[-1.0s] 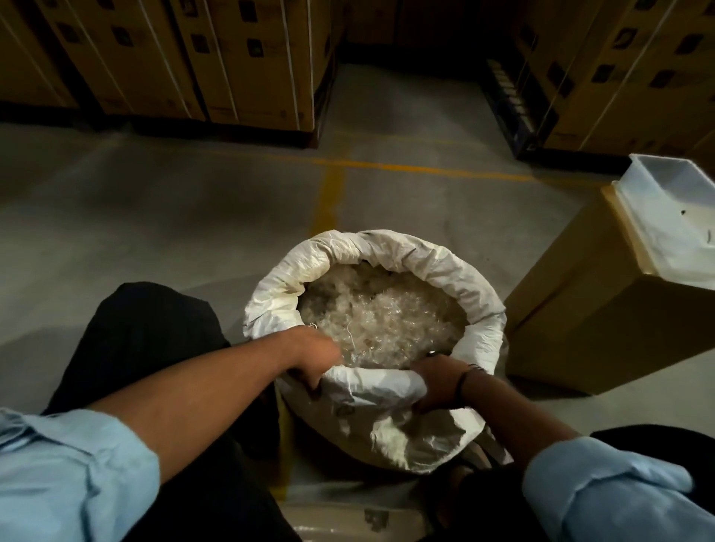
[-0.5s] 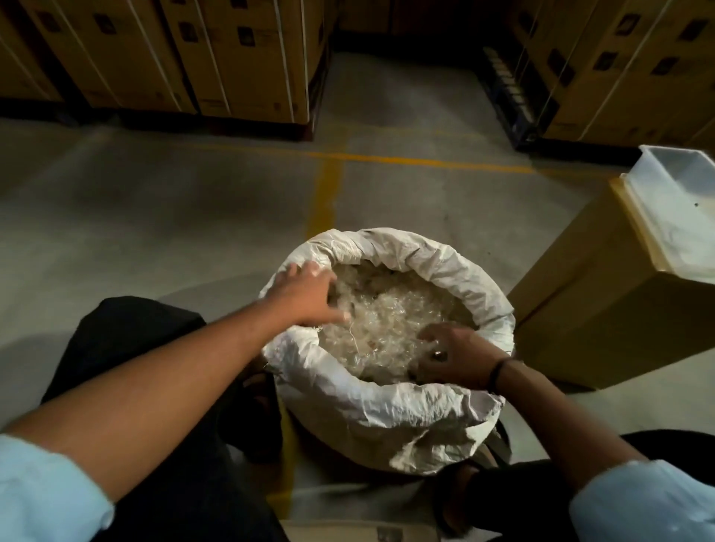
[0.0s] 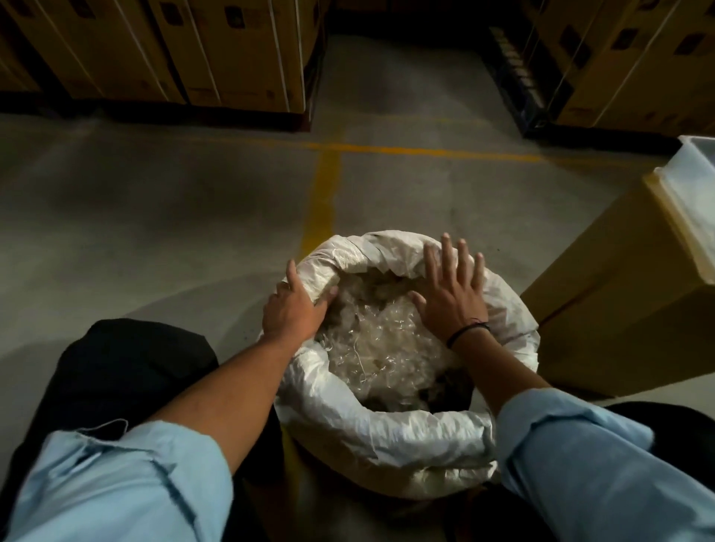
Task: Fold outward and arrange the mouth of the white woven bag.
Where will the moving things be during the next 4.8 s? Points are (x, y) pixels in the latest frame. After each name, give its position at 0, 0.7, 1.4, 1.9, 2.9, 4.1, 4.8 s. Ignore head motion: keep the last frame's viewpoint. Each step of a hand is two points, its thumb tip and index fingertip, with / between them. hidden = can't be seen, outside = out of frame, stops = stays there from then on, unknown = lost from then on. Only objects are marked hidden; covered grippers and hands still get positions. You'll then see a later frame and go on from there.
white woven bag of clear plastic pieces: (402, 360) (392, 354) (404, 365) (410, 363) (397, 366) (399, 343) (401, 329)
left hand: (336, 288)/(290, 262) (330, 245)/(333, 264) (345, 309)/(278, 286) (318, 312)/(276, 306) (395, 441)/(384, 384) (414, 381)/(393, 366) (385, 322)/(382, 293)
right hand: (412, 293)/(433, 245) (444, 229)/(454, 261) (466, 322)/(499, 284) (498, 295)/(508, 300) (445, 434)/(427, 368) (417, 363)/(416, 339) (391, 319)/(394, 278)

